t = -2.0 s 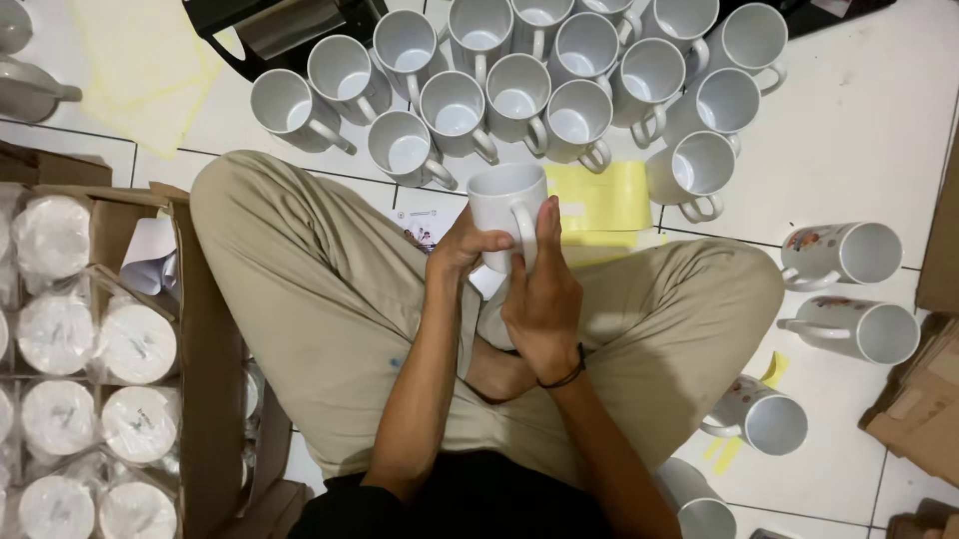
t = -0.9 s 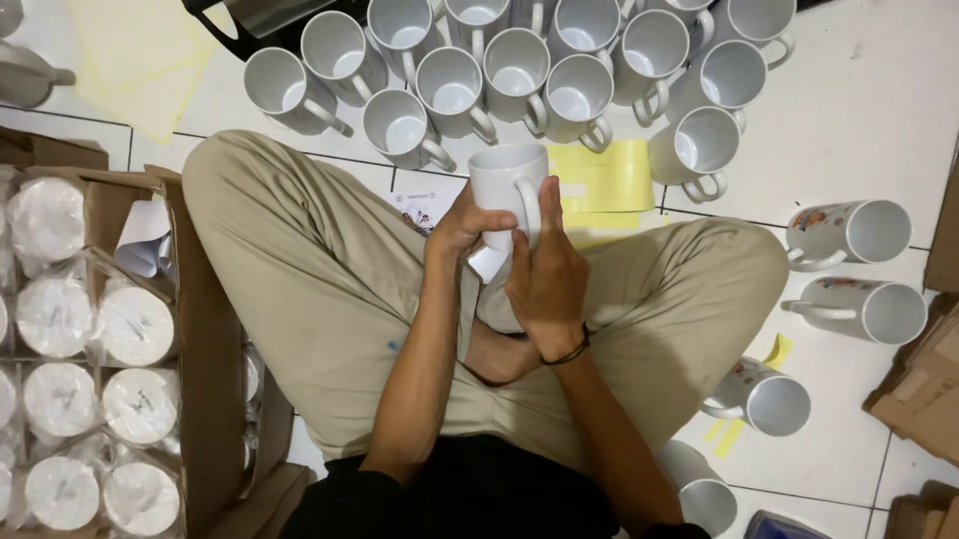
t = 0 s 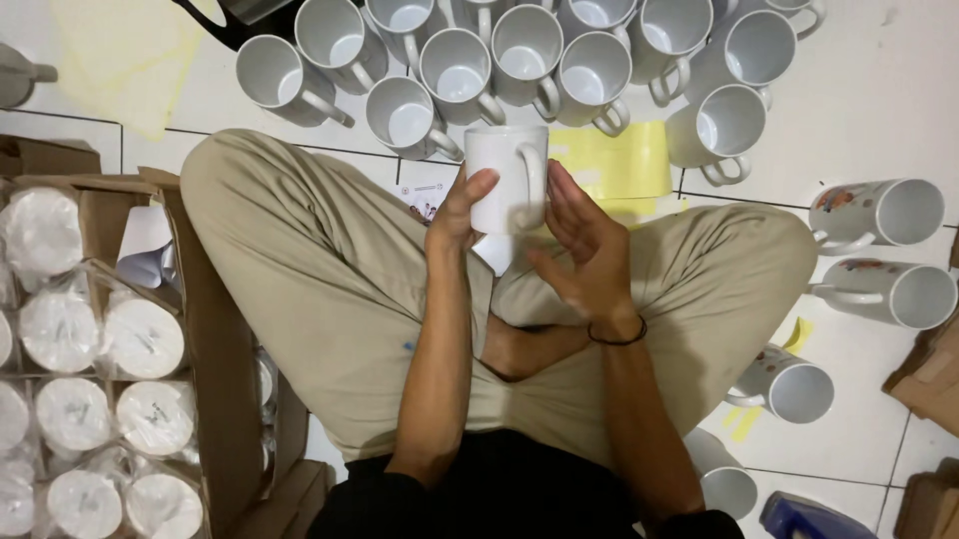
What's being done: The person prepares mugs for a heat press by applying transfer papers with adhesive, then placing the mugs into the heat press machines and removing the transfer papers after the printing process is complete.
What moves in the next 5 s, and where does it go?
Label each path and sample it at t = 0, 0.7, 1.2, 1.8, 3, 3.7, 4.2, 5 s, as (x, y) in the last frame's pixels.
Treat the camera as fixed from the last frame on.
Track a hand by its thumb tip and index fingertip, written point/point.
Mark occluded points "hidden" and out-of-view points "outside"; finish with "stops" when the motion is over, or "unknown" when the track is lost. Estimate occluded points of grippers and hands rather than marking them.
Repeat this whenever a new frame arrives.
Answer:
white mug wrapped in transfer paper: (505, 177) (523, 180) (521, 180) (529, 175) (513, 186) (520, 181) (539, 174) (504, 149)
left hand: (504, 183)/(509, 151) (535, 214)/(527, 164) (543, 216)/(525, 163) (548, 218)/(536, 165) (526, 231)/(527, 167) (539, 220)/(529, 150) (542, 186)/(545, 175) (545, 189)/(477, 143)
right hand: (522, 263)/(556, 175) (545, 234)/(575, 186) (546, 239)/(572, 188) (558, 231)/(577, 184) (538, 242)/(557, 199) (540, 237)/(565, 194) (547, 215)/(581, 171) (597, 192)/(617, 177)

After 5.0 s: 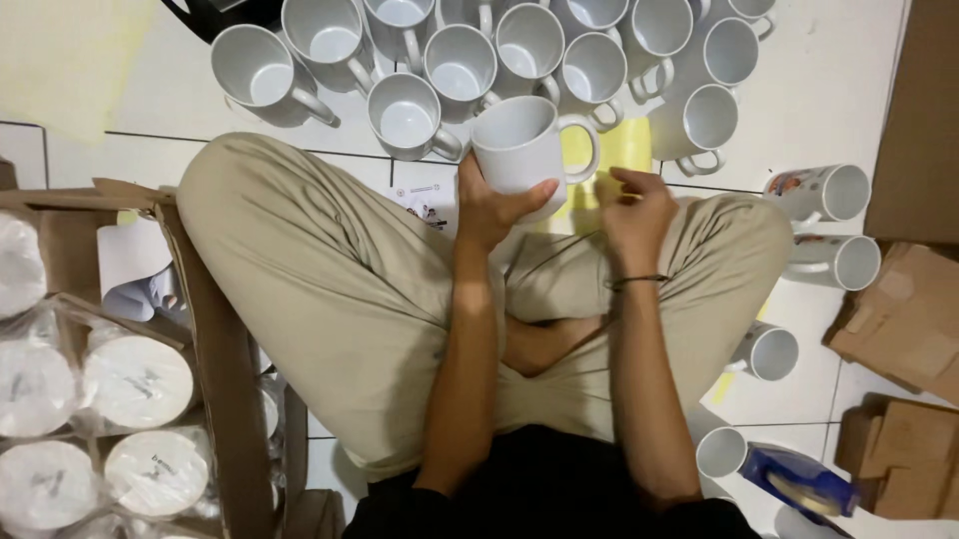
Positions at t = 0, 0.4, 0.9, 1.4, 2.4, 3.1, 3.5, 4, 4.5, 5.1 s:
white mug wrapped in transfer paper: (520, 153) (515, 144) (518, 148) (519, 150) (524, 160) (526, 158) (524, 156) (531, 160) (500, 155) (508, 149)
left hand: (565, 191)/(489, 147) (554, 199)/(505, 139) (558, 201)/(515, 146) (560, 200)/(512, 146) (561, 197)/(506, 153) (566, 200)/(528, 160) (559, 202)/(510, 159) (564, 207)/(510, 162) (546, 189)/(476, 158) (549, 196)/(482, 157)
right hand: (597, 191)/(615, 176) (595, 194)/(603, 194) (597, 190)/(591, 190) (597, 196)/(593, 196) (582, 196)/(615, 157) (566, 187)/(619, 152) (566, 187)/(610, 151) (580, 176)/(613, 155) (578, 190)/(590, 176) (576, 189)/(587, 184)

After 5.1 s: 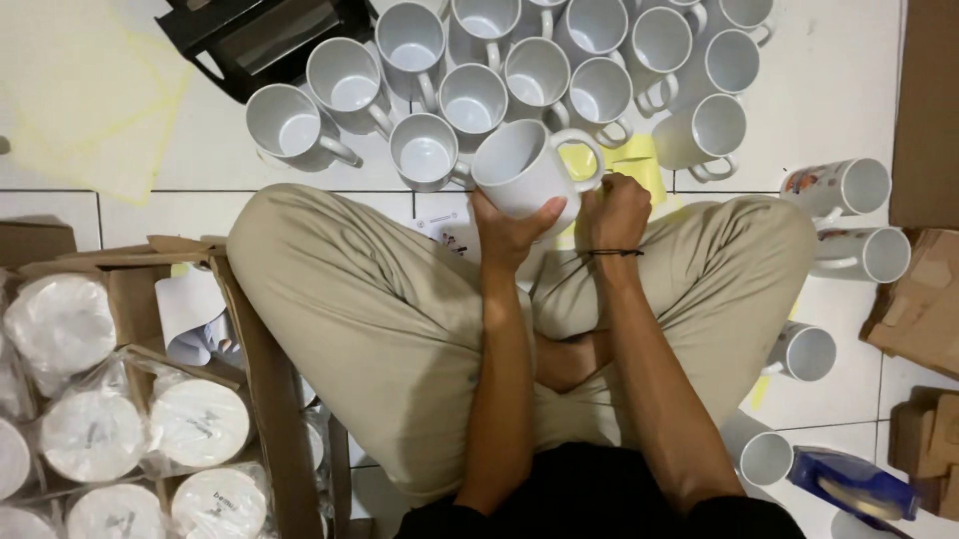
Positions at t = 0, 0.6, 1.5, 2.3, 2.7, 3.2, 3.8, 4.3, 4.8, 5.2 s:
white mug wrapped in transfer paper: (523, 171) (522, 175) (522, 380) (543, 378) (539, 375) (546, 376) (608, 294) (648, 260) (668, 226) (851, 108)
left hand: (567, 212)/(498, 180) (567, 208)/(495, 181) (519, 511)/(540, 299) (551, 522)/(570, 300) (522, 494)/(566, 285) (626, 447)/(576, 287) (665, 365)/(662, 262) (659, 311)/(662, 227) (677, 257)/(675, 186) (656, 243)/(630, 190)
right hand: (590, 203)/(601, 196) (582, 221)/(583, 211) (662, 377)/(669, 386) (644, 375)/(671, 346) (617, 334)/(623, 317) (625, 388)/(632, 314) (687, 311)/(681, 250) (680, 276)/(699, 299) (689, 254)/(700, 286) (864, 144)/(856, 190)

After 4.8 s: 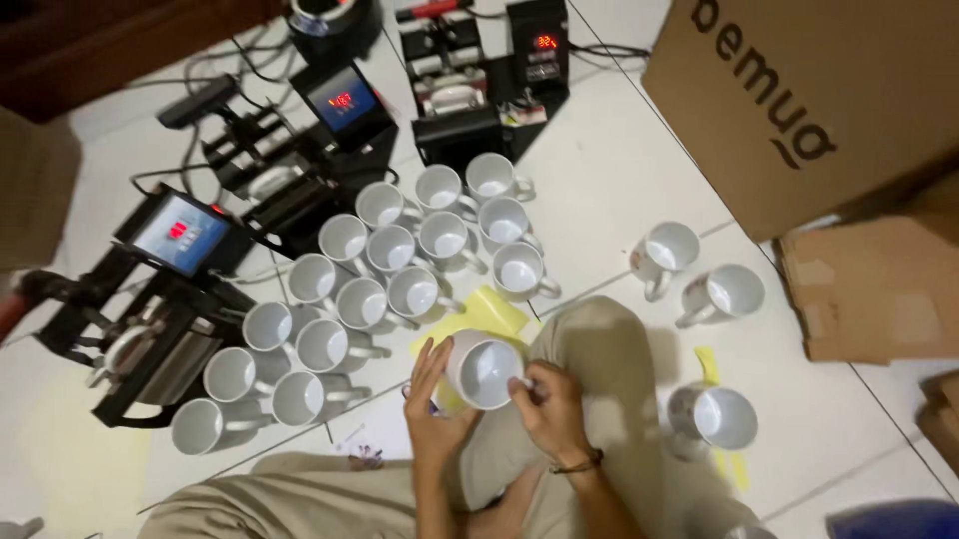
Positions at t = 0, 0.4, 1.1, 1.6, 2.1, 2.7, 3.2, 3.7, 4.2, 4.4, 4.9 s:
white mug wrapped in transfer paper: (485, 370) (546, 232) (550, 152) (543, 160) stops
transfer paper printed with a portrait: (378, 431) (378, 431) (378, 431) (378, 431) (378, 431) (378, 431) (378, 431) (404, 414) (407, 418) (406, 428) (407, 409)
left hand: (487, 401)/(449, 351) (487, 386)/(439, 359) (464, 360)/(446, 347) (453, 361)/(447, 352) (469, 366)/(466, 361) (473, 380)/(463, 358) (479, 392)/(458, 350) (393, 406)/(383, 380) (382, 419)/(386, 396) (383, 427)/(383, 398) (379, 427)/(381, 409)
right hand: (514, 385)/(538, 407) (571, 250)/(591, 282) (566, 160)/(567, 186) (578, 188)/(590, 188) (563, 390)/(574, 357) (544, 302)/(554, 276) (549, 298)/(557, 281) (452, 411)/(435, 387) (427, 435)/(409, 393) (422, 437)/(404, 409) (426, 418)/(424, 401)

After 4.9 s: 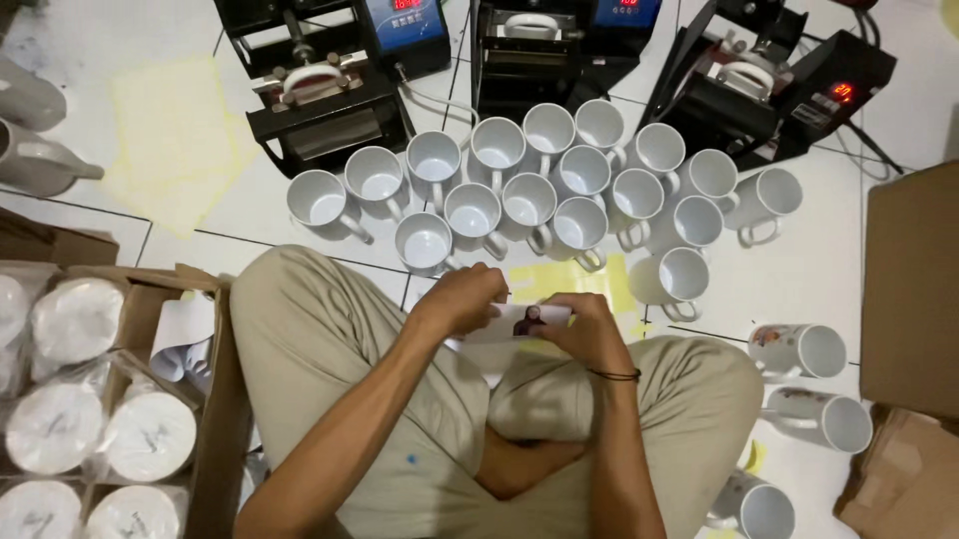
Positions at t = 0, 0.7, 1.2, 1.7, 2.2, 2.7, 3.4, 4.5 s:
transfer paper printed with a portrait: (506, 323) (524, 299) (523, 295) (523, 297) (524, 302) (519, 313) (480, 321) (480, 321)
white mug: (150, 436) (150, 436) (150, 436) (150, 436) (150, 436) (150, 436) (150, 436) (95, 491)
clear plastic mug bag: (136, 427) (136, 427) (136, 427) (136, 427) (136, 427) (136, 427) (136, 427) (86, 483)
left hand: (494, 324)/(500, 310) (491, 295)/(491, 283) (498, 275)/(503, 264) (503, 280)/(506, 267) (500, 284)/(506, 269) (488, 305)/(488, 297) (289, 381)/(270, 354) (141, 535)/(42, 514)
right hand: (531, 345)/(540, 330) (561, 319)/(581, 333) (561, 319)/(577, 332) (558, 321)/(575, 332) (556, 323)/(575, 334) (556, 331)/(577, 338) (431, 342)/(434, 309) (105, 406)/(95, 443)

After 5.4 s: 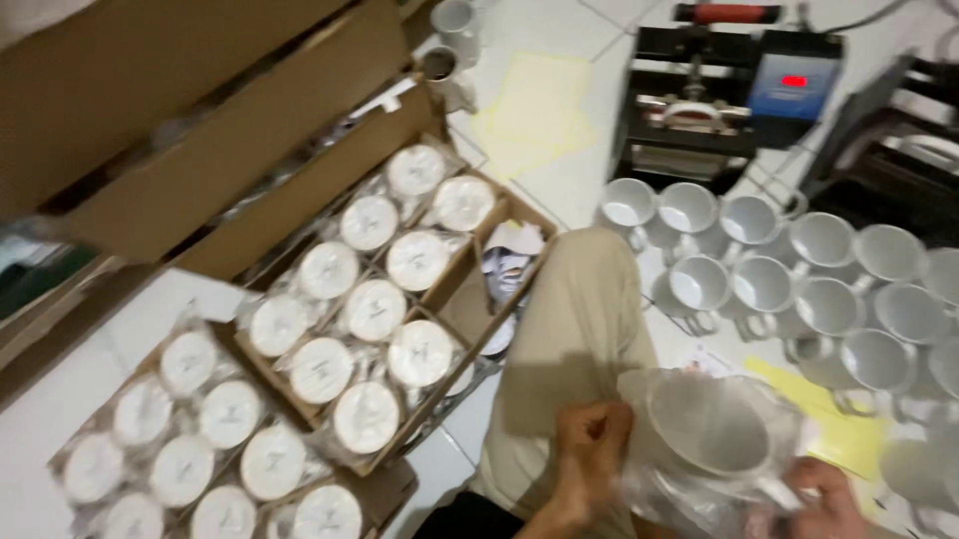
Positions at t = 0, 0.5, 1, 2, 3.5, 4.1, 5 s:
transfer paper printed with a portrait: (710, 364) (710, 364) (710, 364) (765, 398) (884, 482) (881, 486) (852, 447)
white mug: (707, 446) (766, 412) (842, 453) (891, 489) (885, 471) (881, 473) (857, 450)
clear plastic mug bag: (682, 457) (457, 345) (468, 330) (486, 305) stops
left hand: (625, 408)/(603, 450) (450, 352)/(437, 334) (452, 311)/(457, 320) (739, 424)/(745, 382) (903, 503)/(876, 434) (903, 503)/(889, 434) (857, 480)/(852, 428)

